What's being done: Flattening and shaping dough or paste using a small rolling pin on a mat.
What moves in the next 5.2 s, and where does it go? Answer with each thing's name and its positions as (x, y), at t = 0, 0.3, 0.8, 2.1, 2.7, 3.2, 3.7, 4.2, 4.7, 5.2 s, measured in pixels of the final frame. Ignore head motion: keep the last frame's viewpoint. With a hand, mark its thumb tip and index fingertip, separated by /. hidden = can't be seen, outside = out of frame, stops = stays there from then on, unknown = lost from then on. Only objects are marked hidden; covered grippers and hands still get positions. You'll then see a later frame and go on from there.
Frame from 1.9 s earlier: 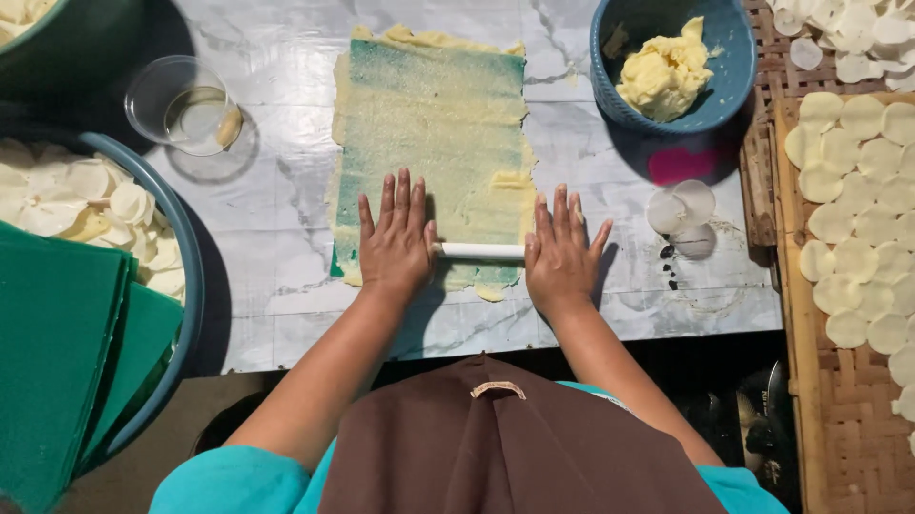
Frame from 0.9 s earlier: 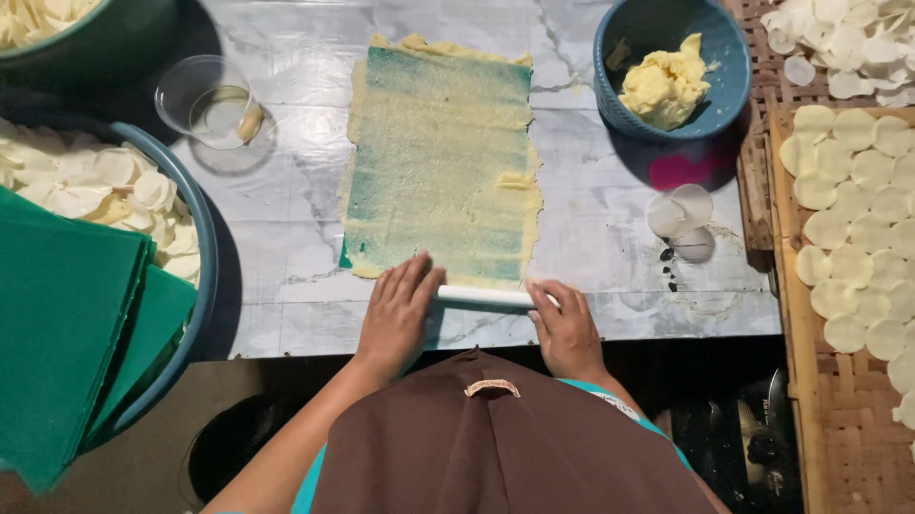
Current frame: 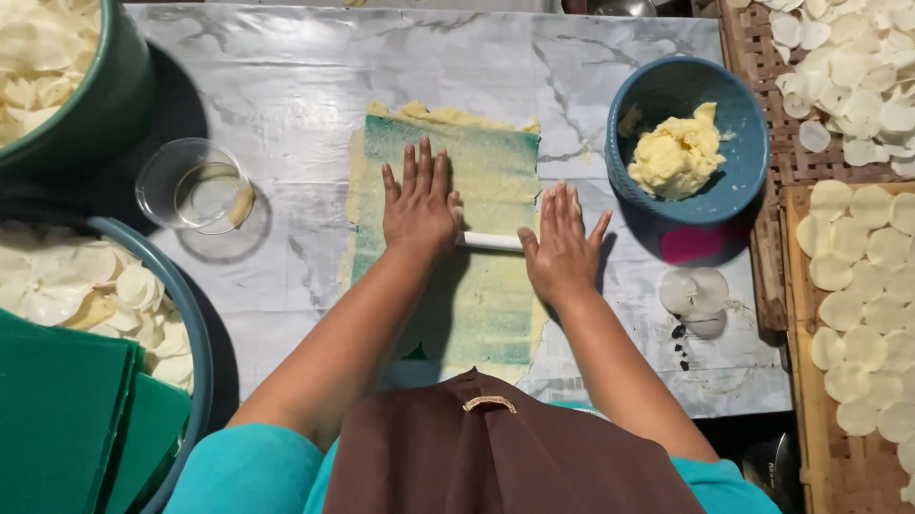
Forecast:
white rolling pin: (493, 241) (494, 238) (491, 236) (491, 152) (494, 101) (491, 100) (440, 50) (292, 170) (287, 216) (296, 227)
blue bowl of dough: (688, 140) (688, 140) (688, 140) (688, 140) (688, 140) (688, 140) (688, 140) (688, 140) (688, 140) (702, 122)
left hand: (455, 191)/(439, 154) (463, 187)/(443, 143) (463, 227)/(452, 187) (461, 90)/(440, 35) (476, 33)/outside (466, 125)/(473, 82) (416, 69)/(411, 59) (281, 197)/(277, 187) (281, 227)/(273, 220) (302, 230)/(283, 236)
right hand: (522, 229)/(550, 193) (521, 231)/(554, 189) (509, 236)/(546, 192) (528, 118)/(557, 77) (526, 49)/(553, 14) (523, 67)/(527, 29) (715, 98)/(730, 106) (716, 93)/(728, 89) (734, 129)/(750, 140) (673, 161)/(704, 140)

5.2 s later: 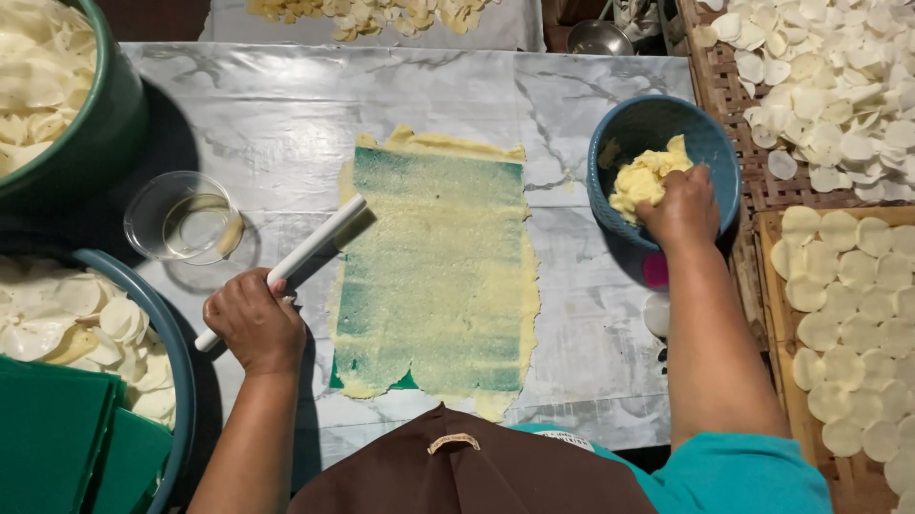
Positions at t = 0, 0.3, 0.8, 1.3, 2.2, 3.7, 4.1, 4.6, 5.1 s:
white rolling pin: (282, 271) (280, 276) (280, 278) (277, 276) (273, 267) (373, 155) (375, 161) (363, 166) (364, 177)
small pinch of yellow dough: hidden hidden hidden (695, 173) (378, 171) hidden hidden hidden hidden
left hand: (287, 274)/(269, 279) (284, 278)/(266, 282) (284, 280)/(266, 285) (272, 287)/(264, 281) (278, 273)/(262, 274) (349, 138)/(336, 112) (347, 132)/(328, 108) (327, 141)/(305, 117) (332, 164)/(307, 134)
right hand: (640, 207)/(666, 189) (660, 200)/(675, 186) (663, 199)/(677, 176) (693, 181)/(715, 153) (391, 178)/(385, 168) (420, 161)/(408, 139) (396, 148)/(416, 114) (385, 152)/(404, 114) (392, 183)/(407, 141)

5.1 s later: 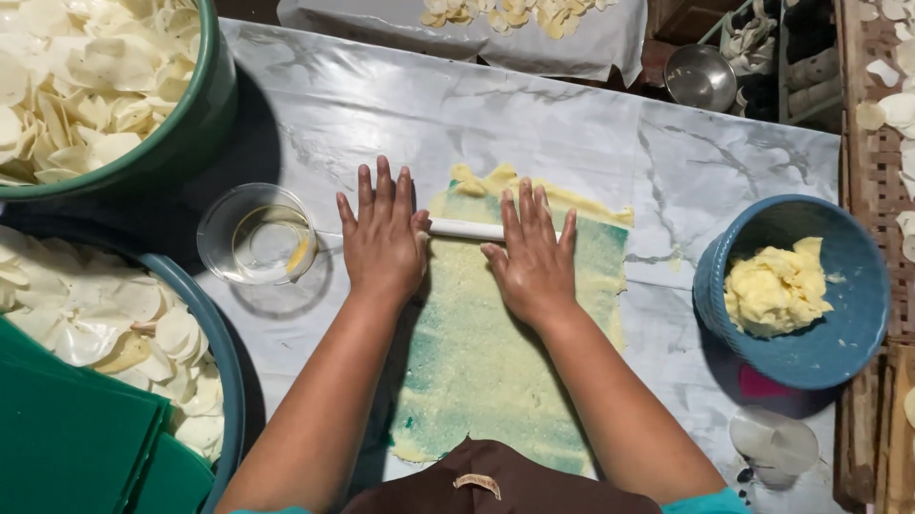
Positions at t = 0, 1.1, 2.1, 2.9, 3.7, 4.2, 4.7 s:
white rolling pin: (455, 228) (457, 241) (448, 319) (489, 489) (480, 455) stops
blue bowl of dough: (792, 291) (792, 291) (792, 291) (792, 291) (792, 291) (829, 359) (822, 359)
left hand: (425, 211)/(402, 171) (413, 215)/(393, 185) (407, 321)/(420, 286) (427, 493)/(452, 450) (430, 468)/(444, 432) (431, 466)/(445, 431) (424, 461)/(438, 423)
right hand: (484, 242)/(507, 195) (511, 235)/(531, 205) (494, 347)/(484, 313) outside (816, 300)/(847, 308) (806, 321)/(805, 309) (878, 364)/(863, 351)

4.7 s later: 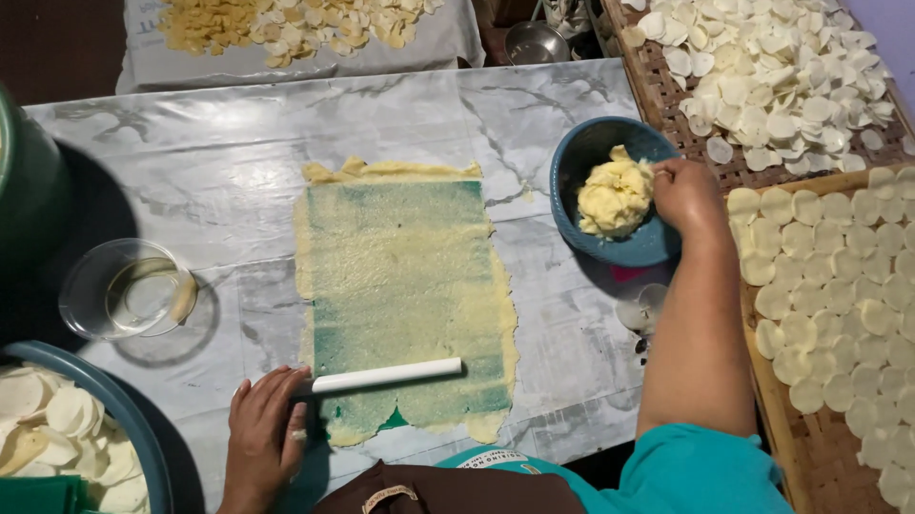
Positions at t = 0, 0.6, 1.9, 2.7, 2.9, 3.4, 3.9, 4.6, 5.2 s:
white rolling pin: (353, 380) (348, 381) (348, 381) (332, 373) (340, 363) (368, 409) (370, 399) (351, 406) (375, 378)
blue bowl of dough: (622, 191) (624, 190) (568, 201) stops
small lump of yellow dough: hidden hidden (456, 337) (379, 408) (360, 402) stops
left hand: (301, 411)/(305, 372) (551, 280)/(582, 230) (282, 322)/(283, 294) (373, 402)/(380, 390) (355, 398)/(355, 368) (329, 386)/(315, 352) (342, 395)/(332, 361) (320, 408)/(307, 360) (347, 339)/(331, 300)
right hand: (665, 179)/(656, 175) (597, 225)/(616, 200) (487, 321)/(473, 323) (436, 357)/(417, 336) (432, 350)/(418, 335) (432, 417)/(432, 375) (436, 399)/(423, 367) (394, 403)/(399, 352) (415, 347)/(440, 305)

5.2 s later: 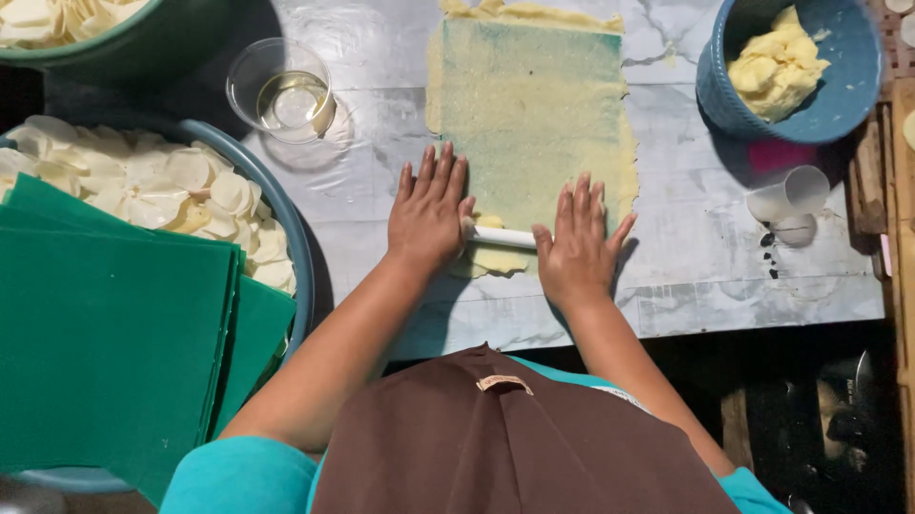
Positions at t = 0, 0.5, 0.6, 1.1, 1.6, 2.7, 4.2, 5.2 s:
white rolling pin: (500, 237) (494, 244) (485, 224) (480, 221) (476, 234) (486, 238) (460, 233) (474, 217)
left hand: (474, 199)/(462, 159) (441, 234)/(454, 222) (433, 212)/(448, 201) (446, 172)/(440, 126) (435, 176)/(420, 129) (440, 224)/(432, 219) (412, 205)/(393, 157) (424, 156)/(394, 113)
right hand: (537, 221)/(568, 187) (538, 261)/(529, 239) (529, 247)/(519, 222) (516, 202)/(537, 172) (523, 209)/(543, 177) (539, 243)/(539, 242) (505, 217)/(521, 182) (506, 161)/(526, 120)

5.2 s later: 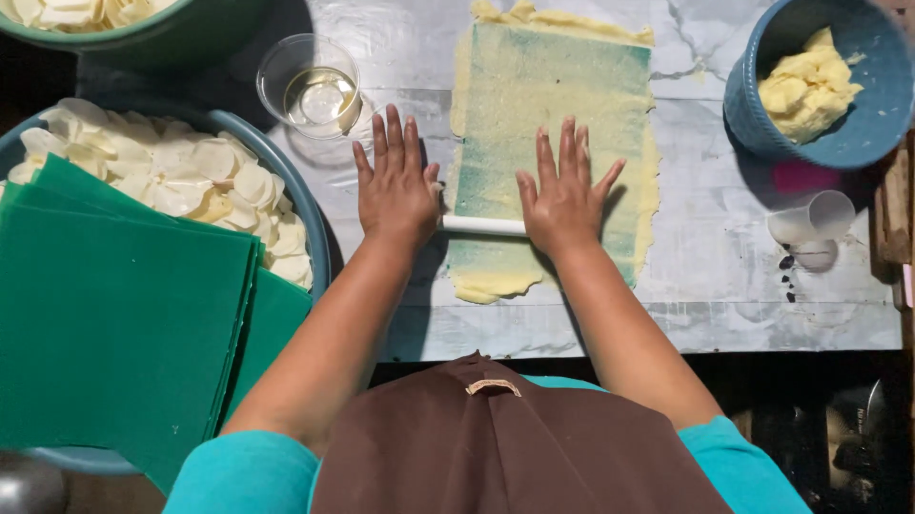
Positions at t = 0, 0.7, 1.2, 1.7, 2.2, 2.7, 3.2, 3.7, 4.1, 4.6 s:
white rolling pin: (483, 226) (538, 262) (542, 250) (529, 324) (542, 268) (541, 187) (538, 121) (550, 82) (553, 43) (556, 24)
left hand: (437, 163)/(408, 119) (475, 254)/(486, 242) (500, 206)/(486, 161) (461, 328)/(473, 303) (505, 273)/(493, 225) (502, 127)/(478, 76) (501, 72)/(484, 26) (493, 65)/(461, 10) outside outside
right hand: (518, 170)/(541, 130) (610, 296)/(595, 265) (594, 215)/(600, 183) (592, 344)/(587, 317) (560, 295)/(598, 243) (578, 140)/(609, 89) (570, 91)/(597, 42) (560, 78)/(595, 30) outside (563, 39)/outside

